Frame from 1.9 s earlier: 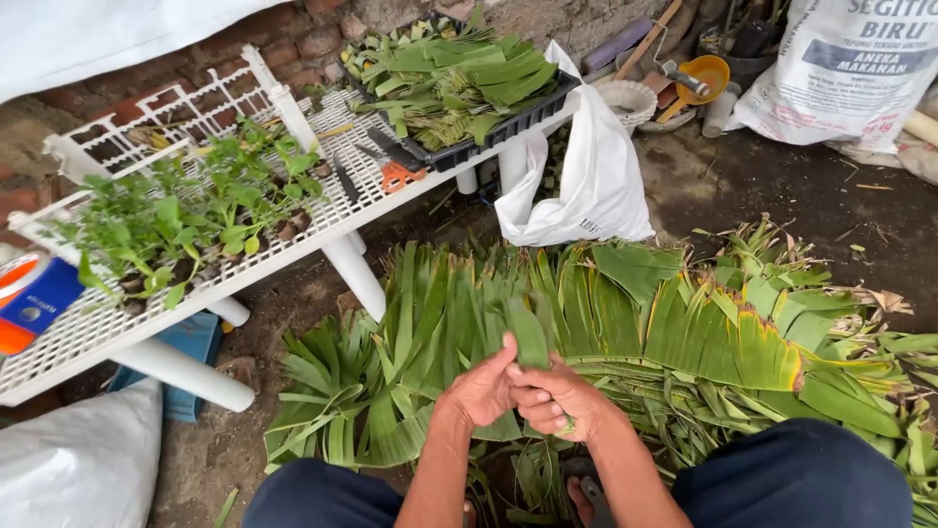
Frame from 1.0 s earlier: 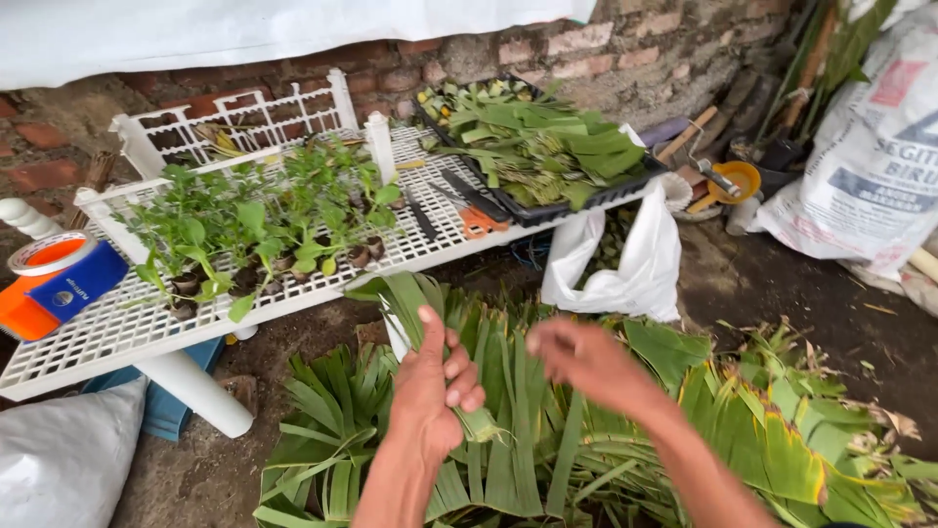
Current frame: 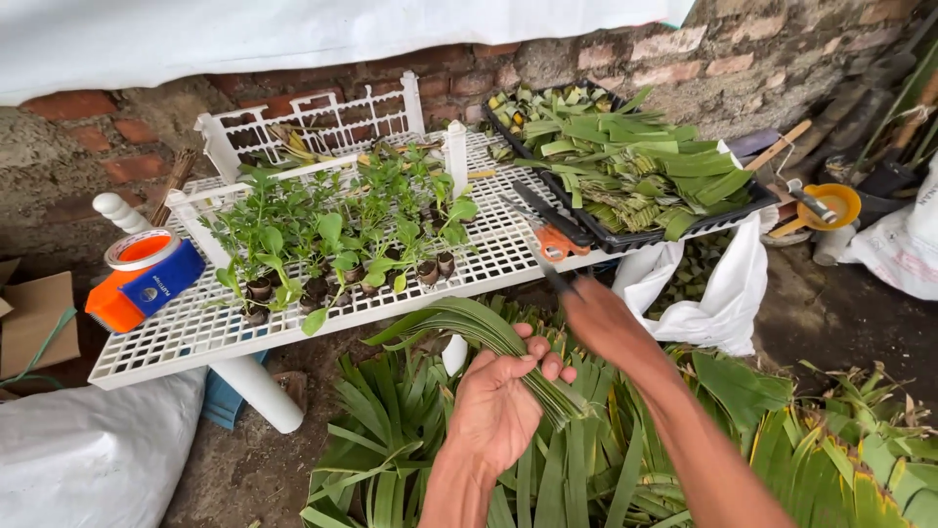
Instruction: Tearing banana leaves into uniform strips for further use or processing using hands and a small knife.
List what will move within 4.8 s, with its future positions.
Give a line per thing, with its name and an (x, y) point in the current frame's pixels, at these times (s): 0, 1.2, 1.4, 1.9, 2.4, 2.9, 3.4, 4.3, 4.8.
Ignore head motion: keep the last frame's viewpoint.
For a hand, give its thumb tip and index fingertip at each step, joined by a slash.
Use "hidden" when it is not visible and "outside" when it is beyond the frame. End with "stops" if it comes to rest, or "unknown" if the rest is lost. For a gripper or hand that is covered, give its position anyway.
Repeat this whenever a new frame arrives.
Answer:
bundle of banana leaf strips: (491, 330) (615, 386) (603, 378) (618, 383) (632, 401) (615, 395) (607, 395) (609, 394) (600, 395)
small black-handled knife: (551, 273) (746, 415) (735, 405) (748, 400) (779, 423) (714, 459) (765, 428) (745, 413) (754, 426)
left hand: (528, 361)/(526, 328) (644, 397)/(639, 375) (655, 403)/(647, 372) (669, 413)/(660, 373) (645, 400)/(648, 376) (619, 390)/(628, 376) (620, 388)/(621, 373) (635, 396)/(629, 376) (622, 393)/(620, 375)
right hand: (565, 284)/(577, 322) (691, 458)/(705, 462) (672, 452)/(690, 441) (690, 452)/(721, 451) (735, 460)/(726, 460) (720, 498)/(691, 509) (684, 450)/(717, 463) stops

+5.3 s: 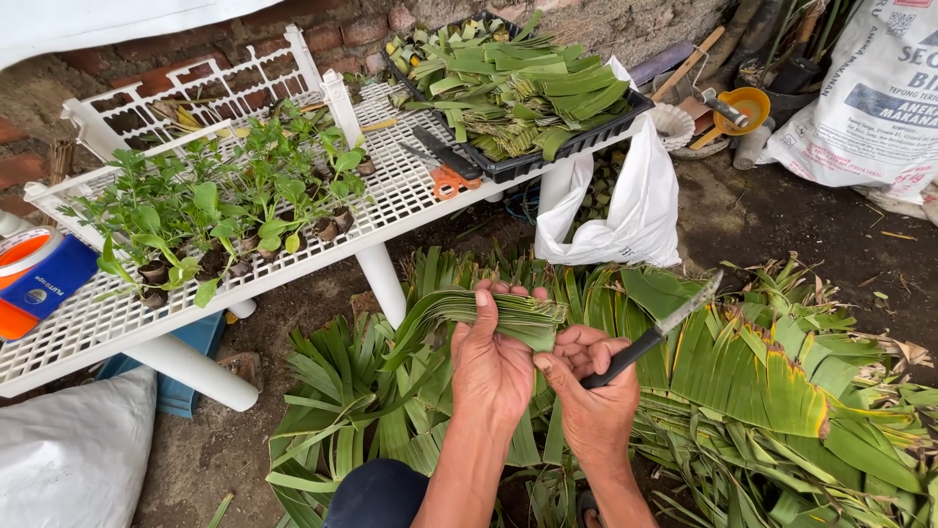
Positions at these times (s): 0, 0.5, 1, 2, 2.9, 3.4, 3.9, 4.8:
small black-handled knife: (654, 334) (608, 366) (570, 339) (600, 304) (635, 335) (559, 334) (573, 344) (595, 332)
left hand: (481, 298)/(489, 286) (469, 295)/(485, 288) (483, 299)/(493, 290) (470, 296)/(476, 286) (473, 299)/(494, 296) (491, 303)/(506, 310) (464, 299)/(478, 306) (472, 305)/(469, 298)
right hand: (544, 366)/(592, 367) (606, 385)/(563, 399) (563, 373)/(539, 369) (575, 334)/(542, 345) (590, 354)/(577, 363) (542, 352)/(562, 347) (536, 390)/(531, 328) (574, 375)/(552, 375)

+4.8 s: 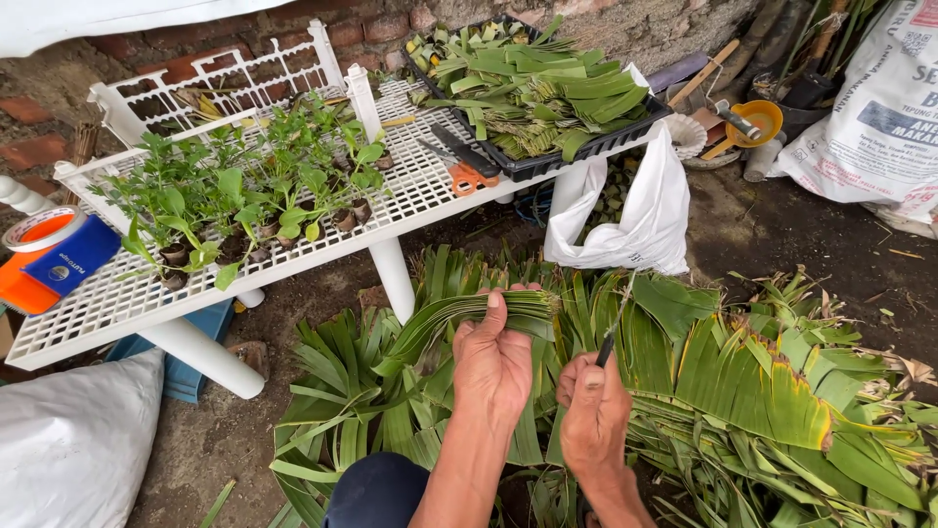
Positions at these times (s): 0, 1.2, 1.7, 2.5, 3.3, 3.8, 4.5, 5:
bundle of banana leaf strips: (478, 307) (486, 296) (490, 295) (495, 304) (509, 283) (520, 310) (499, 305) (489, 306)
small black-handled knife: (613, 331) (649, 308) (658, 313) (624, 348) (656, 308) (660, 328) (597, 328) (646, 338)
left hand: (491, 300)/(487, 293) (519, 303)/(511, 274) (527, 307)/(515, 277) (506, 305)/(510, 283) (567, 331)/(548, 266) (547, 325)/(542, 291) (511, 305)/(513, 286) (505, 305)/(498, 284)
right hand: (591, 373)/(567, 373) (581, 342)/(600, 354) (579, 350)/(608, 355) (619, 373)/(580, 387) (608, 351)/(628, 367) (679, 351)/(622, 376) (581, 371)/(563, 377) (558, 362)/(591, 379)

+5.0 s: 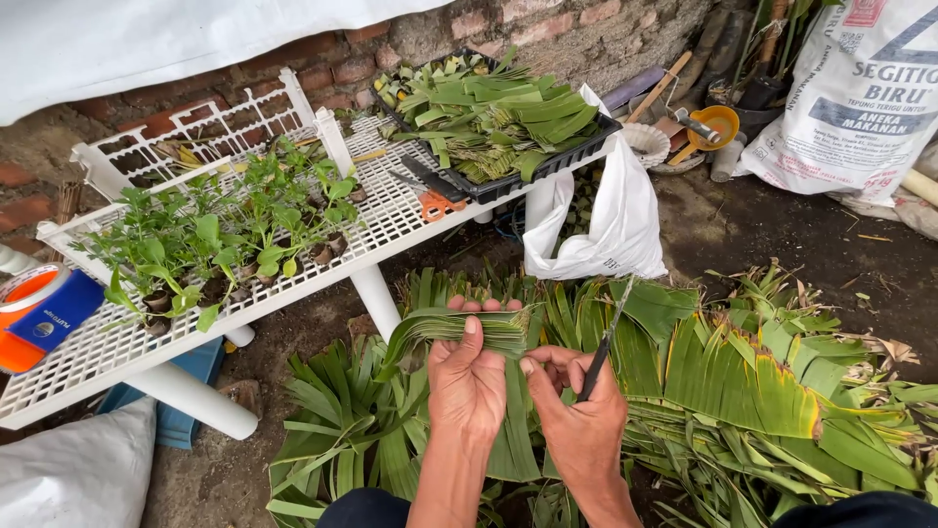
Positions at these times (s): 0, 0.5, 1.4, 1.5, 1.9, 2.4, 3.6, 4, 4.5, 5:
bundle of banana leaf strips: (457, 326) (452, 322) (459, 324) (462, 327) (464, 330) (478, 315) (474, 324) (471, 322) (468, 325) (480, 330)
small black-handled knife: (605, 342) (603, 328) (590, 335) (595, 339) (540, 329) (608, 310) (538, 344) (546, 332) (589, 354) (609, 336)
left hand: (471, 323)/(464, 303) (480, 327)/(459, 292) (469, 325)/(464, 300) (468, 327)/(467, 305) (473, 329)/(477, 305) (513, 338)/(492, 284) (485, 330)/(485, 297) (487, 328)/(485, 296) (486, 330)/(485, 299) (499, 344)/(495, 299)
right hand: (527, 373)/(558, 386) (527, 372)/(566, 387) (595, 363)/(563, 389) (595, 380)/(565, 399) (538, 369)/(506, 356) (586, 338)/(558, 349) (531, 384)/(511, 366) (539, 373)/(518, 370) (569, 387)/(559, 384) (599, 360)/(572, 383)

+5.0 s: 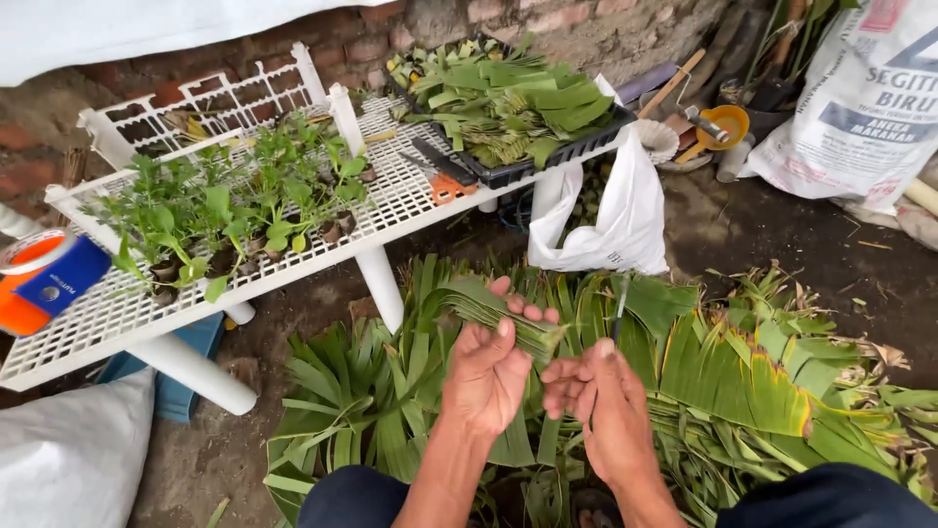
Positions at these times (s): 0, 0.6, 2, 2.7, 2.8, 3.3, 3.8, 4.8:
bundle of banana leaf strips: (491, 311) (524, 327) (553, 423) (585, 406) (584, 401) (584, 391) stops
small black-handled knife: (617, 323) (646, 355) (599, 423) (646, 417) (658, 401) (635, 388) (662, 379) (638, 343)
left hand: (509, 325)/(506, 281) (566, 371)/(557, 309) (554, 495)/(544, 486) (547, 445)/(540, 417) (535, 435)/(533, 409) (547, 435)/(540, 399) (553, 441)/(546, 396) (571, 438)/(540, 402)
right hand: (605, 346)/(578, 367) (600, 385)/(618, 403) (548, 452)/(557, 435) (613, 409)/(604, 424) (606, 414)/(631, 431) (585, 429)/(612, 418) (597, 411)/(630, 414) (597, 387)/(624, 390)

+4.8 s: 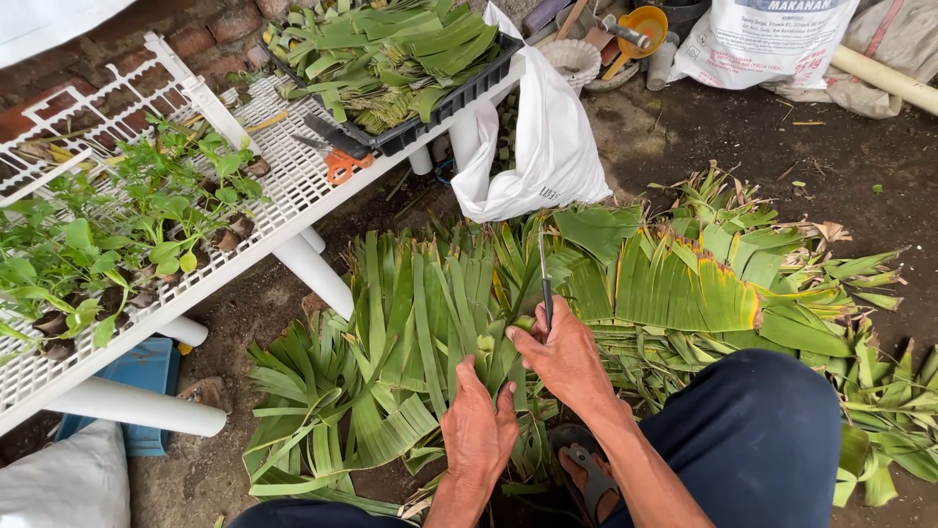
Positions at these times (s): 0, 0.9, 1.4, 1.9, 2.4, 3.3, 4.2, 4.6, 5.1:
bundle of banana leaf strips: (507, 334) (518, 344) (530, 345) (506, 340) (489, 350) (532, 332) (545, 345) (544, 341) (543, 334)
small black-handled knife: (545, 283) (557, 268) (556, 264) (648, 279) (614, 326) (583, 315) (590, 356) (595, 317) (574, 333)
left hand: (506, 389)/(470, 361) (491, 372)/(481, 370) (541, 390)/(505, 362) (480, 354)/(501, 356) (450, 345)/(499, 345) (497, 358)/(502, 353) (491, 365)/(534, 361) (484, 371)/(507, 348) (493, 371)/(506, 351)
right hand: (513, 336)/(539, 333) (528, 321)/(546, 319) (537, 321)/(553, 315) (580, 308)/(607, 314) (566, 342)/(571, 348) (544, 368)/(560, 355) (565, 386)/(563, 334) (561, 373)/(574, 348) (547, 379)/(564, 356)

